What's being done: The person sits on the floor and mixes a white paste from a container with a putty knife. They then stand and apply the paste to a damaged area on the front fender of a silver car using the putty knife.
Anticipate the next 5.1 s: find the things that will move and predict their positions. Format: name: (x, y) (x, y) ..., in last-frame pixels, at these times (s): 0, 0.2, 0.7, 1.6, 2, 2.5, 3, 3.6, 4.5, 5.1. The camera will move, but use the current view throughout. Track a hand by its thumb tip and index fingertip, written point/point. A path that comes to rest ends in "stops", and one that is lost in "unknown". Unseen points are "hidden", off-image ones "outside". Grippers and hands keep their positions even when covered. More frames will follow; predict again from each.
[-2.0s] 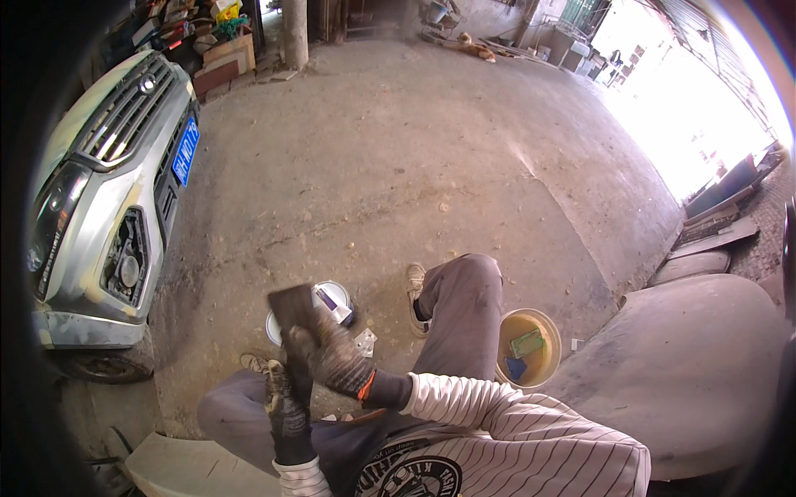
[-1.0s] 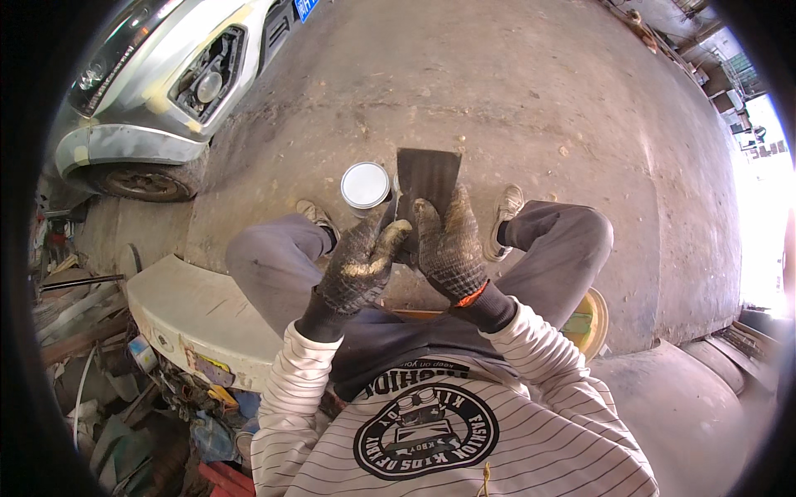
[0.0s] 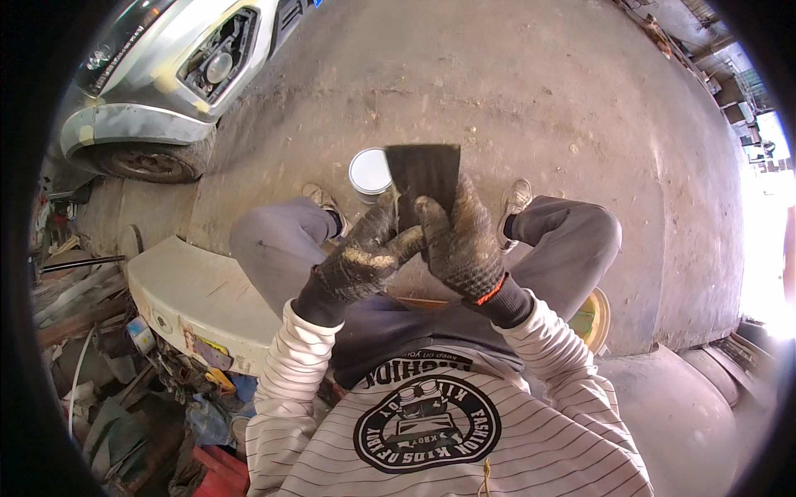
flat metal putty scraper: (423, 184) (408, 196) (429, 169) (411, 179) (427, 172) (446, 151) (443, 153) (425, 168) (433, 163) (390, 204)
flat metal putty scraper: (408, 227) (408, 227) (407, 228) (373, 217) (375, 208) (390, 216) (389, 218) (386, 215) (398, 202) (423, 274)
left hand: (402, 236)/(423, 215) (399, 252)/(418, 239) (390, 258)/(397, 224) (360, 230)/(351, 205) (367, 223)/(360, 196) (366, 244)/(373, 227) (374, 239)/(373, 212) (366, 221)/(370, 187) (406, 221)/(401, 179) (383, 258)/(409, 242)
right hand: (419, 208)/(426, 179) (411, 223)/(422, 190) (425, 193)/(429, 169) (415, 180)/(423, 160) (417, 193)/(421, 172) (434, 179)/(446, 150) (433, 174)/(440, 161) (419, 187)/(424, 170) (432, 172)/(438, 158) (408, 226)/(406, 188)

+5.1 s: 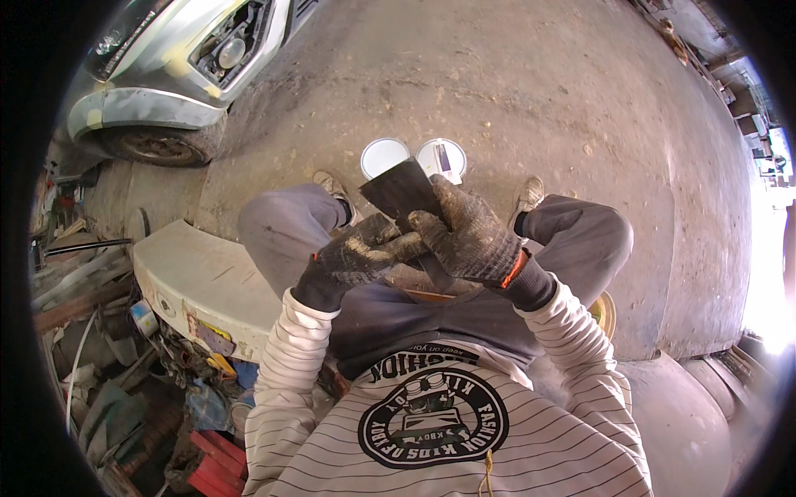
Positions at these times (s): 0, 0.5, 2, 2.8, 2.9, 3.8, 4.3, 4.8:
flat metal putty scraper: (403, 195) (479, 173) (514, 147) (465, 205) (478, 191) (482, 219) (505, 175) (501, 178)
flat metal putty scraper: (433, 267) (419, 184) (411, 206) (390, 189) (405, 202) (403, 195) (438, 252) (452, 256)
left hand: (393, 249)/(420, 234) (419, 215)/(428, 185) (352, 199)/(371, 184) (369, 196)/(371, 176) (388, 206)/(397, 188) (366, 187)/(366, 164) (413, 241)/(432, 220) (432, 227)/(453, 207)
right hand: (419, 218)/(420, 180) (476, 181)/(481, 164) (509, 151)/(504, 134) (475, 200)/(464, 204) (487, 189)/(471, 195) (482, 228)/(476, 222) (508, 186)/(508, 183) (458, 227)/(455, 179)

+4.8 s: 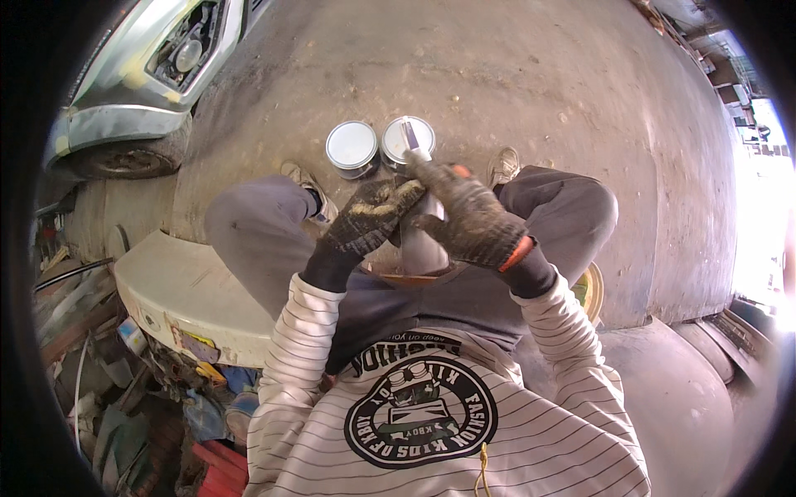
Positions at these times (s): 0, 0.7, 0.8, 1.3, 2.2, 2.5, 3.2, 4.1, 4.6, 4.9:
flat metal putty scraper: (469, 150) (464, 155) (465, 153) (411, 187) (454, 155) (422, 177) (383, 188) (419, 126) (393, 115) (365, 134)
flat metal putty scraper: (423, 236) (373, 168) (372, 168) (374, 169) (405, 182) (406, 222) (407, 231) (360, 180) (354, 165) (290, 176)
round white can lid: (352, 144) (352, 144) (352, 144) (352, 144) (352, 144) (352, 144) (352, 144) (361, 153) (349, 141) (279, 143)
left hand: (400, 208)/(420, 184) (360, 184)/(363, 177) (359, 185)/(365, 181) (354, 196)/(361, 185) (377, 211)/(387, 182) (381, 242)/(403, 216) (376, 238)/(377, 208) (339, 167)/(333, 173) (333, 155)/(326, 162) (280, 162)/(284, 167)
right hand: (426, 205)/(418, 155) (494, 179)/(489, 165) (489, 180)/(485, 170) (425, 208)/(423, 193) (476, 181)/(461, 169) (455, 195)/(443, 184) (417, 225)/(416, 206) (427, 133)/(426, 131) (401, 110)/(406, 111) (371, 132)/(375, 131)

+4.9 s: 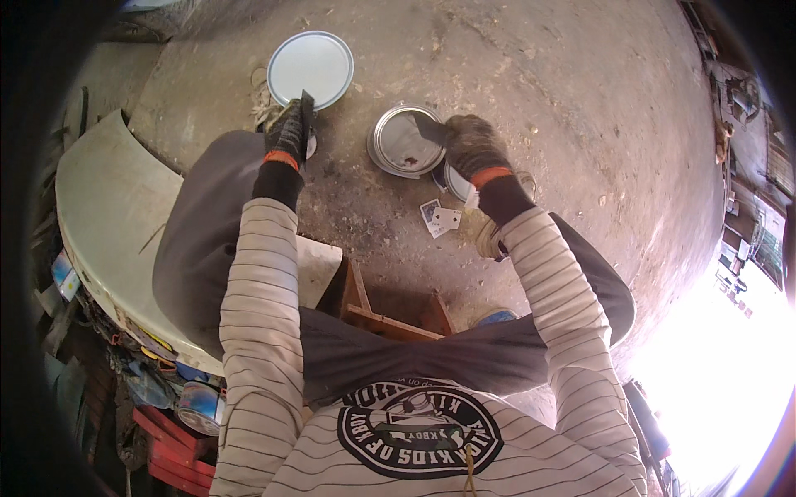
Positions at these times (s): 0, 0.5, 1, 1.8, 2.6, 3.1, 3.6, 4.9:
flat metal putty scraper: (433, 130) (396, 143) (401, 145) (409, 149) (478, 136) (556, 177) (569, 272) hidden
flat metal putty scraper: (306, 122) (325, 155) (341, 168) (330, 167) (361, 172) (384, 166) (427, 184) (481, 378)
round white can lid: (311, 71) (335, 96) (351, 108) (337, 110) (377, 128) (402, 130) hidden hidden
left hand: (301, 98)/(303, 106) (321, 122)/(330, 124) (342, 135)/(351, 135) (332, 139)/(339, 135) (358, 151)/(353, 152) (375, 146)/(364, 154) (412, 164)/(409, 156) (412, 390)/(419, 359)
right hand: (443, 135)/(446, 133) (406, 134)/(411, 137) (391, 143)/(390, 139) (405, 132)/(399, 133) (495, 138)/(486, 127) (581, 192)/(571, 170) (600, 299)/(603, 270) (542, 333)/(560, 327)

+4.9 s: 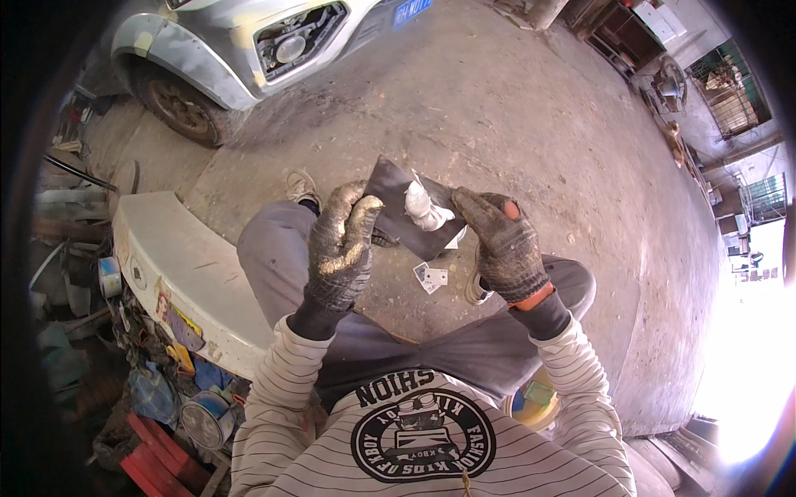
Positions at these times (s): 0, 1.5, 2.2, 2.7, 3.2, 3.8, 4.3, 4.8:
flat metal putty scraper: hidden (423, 196) (339, 128) (355, 129) (367, 134) (374, 134) (380, 134) (384, 134)
flat metal putty scraper: (410, 209) (449, 273) (389, 163) (410, 158) (420, 167) (424, 170) (429, 174) (431, 177)
white and purple hardener tube: hidden hidden (443, 227) (466, 194) (453, 204) stops
left hand: (372, 201)/(375, 193) (422, 250)/(426, 239) (367, 147)/(367, 149) (384, 142)/(386, 149) (397, 152)/(400, 157) (405, 153)/(407, 159) (411, 154)/(411, 158) (411, 157)/(410, 159)
right hand: (476, 240)/(459, 198) (456, 217)/(447, 219) (435, 237)/(450, 238) (456, 216)/(456, 206) (458, 215)/(459, 212) (455, 210)/(461, 205) stops

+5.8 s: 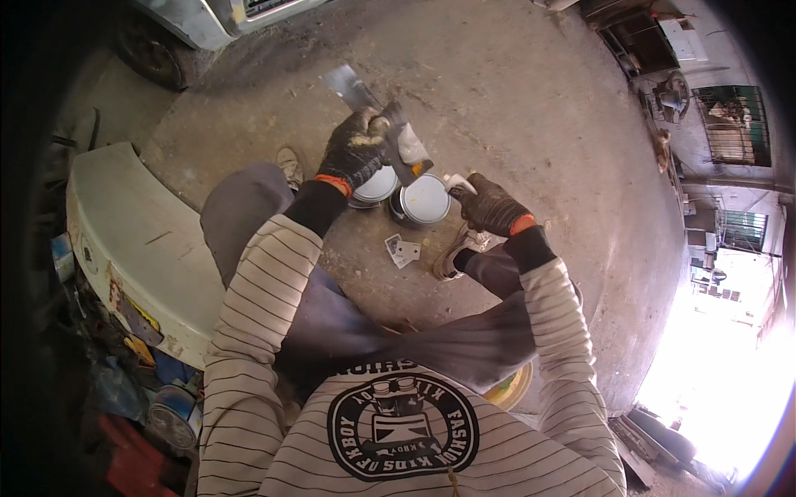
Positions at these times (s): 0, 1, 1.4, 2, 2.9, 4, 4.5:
flat metal putty scraper: (351, 89) (454, 179) (461, 211) (489, 238) (467, 277) (451, 258) (432, 254)
flat metal putty scraper: (404, 143) (460, 270) (414, 216) (384, 194) (439, 248) (383, 205) (395, 207)
white and purple hardener tube: (459, 185) hidden hidden (495, 246) stops
left hand: (384, 121)/(381, 121) (435, 245)/(435, 229) (376, 199)/(381, 193) (344, 183)/(346, 179) (411, 221)/(411, 209) (350, 202)/(331, 174) (364, 206)/(362, 202)
right hand: (453, 191)/(458, 197) (463, 210)/(455, 191) (478, 253)/(468, 231) (498, 249)/(494, 230) (446, 290)/(445, 261) (466, 265)/(468, 245) (450, 255)/(450, 240)

